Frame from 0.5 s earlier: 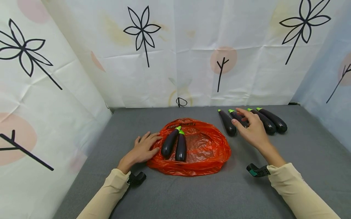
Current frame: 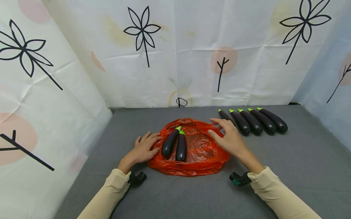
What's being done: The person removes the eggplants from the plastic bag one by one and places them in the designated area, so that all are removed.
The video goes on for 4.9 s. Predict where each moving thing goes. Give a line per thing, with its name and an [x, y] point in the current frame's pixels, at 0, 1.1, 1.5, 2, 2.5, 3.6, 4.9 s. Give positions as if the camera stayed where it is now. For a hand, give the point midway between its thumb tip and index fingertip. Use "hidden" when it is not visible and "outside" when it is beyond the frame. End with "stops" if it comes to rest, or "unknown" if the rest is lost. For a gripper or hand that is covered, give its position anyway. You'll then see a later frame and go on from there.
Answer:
dark purple eggplant with green stem: [182, 147] [182, 145] [187, 142] [193, 139] [193, 135] [267, 112] [286, 118]
right hand: [209, 126] [177, 146] [184, 144] [192, 142] [195, 139] [272, 116] [295, 120]

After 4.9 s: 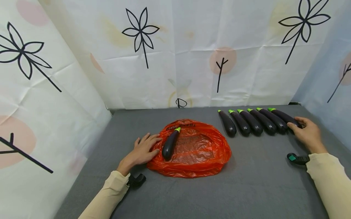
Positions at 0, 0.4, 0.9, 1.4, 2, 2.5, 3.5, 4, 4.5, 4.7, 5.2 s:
dark purple eggplant with green stem: [171, 144] [171, 144] [171, 144] [171, 144] [171, 144] [171, 144] [181, 145] [185, 142] [189, 140] [189, 139] [194, 132]
right hand: [296, 120] [297, 119] [289, 110] [241, 113] [196, 127] [167, 142] [175, 147] [180, 146] [185, 143] [188, 142] [198, 135]

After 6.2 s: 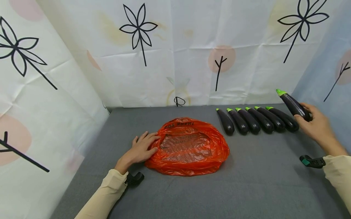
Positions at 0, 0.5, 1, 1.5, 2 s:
dark purple eggplant with green stem: [295, 106] [300, 116] [295, 116] stops
right hand: [300, 108] [310, 118] [306, 116] stops

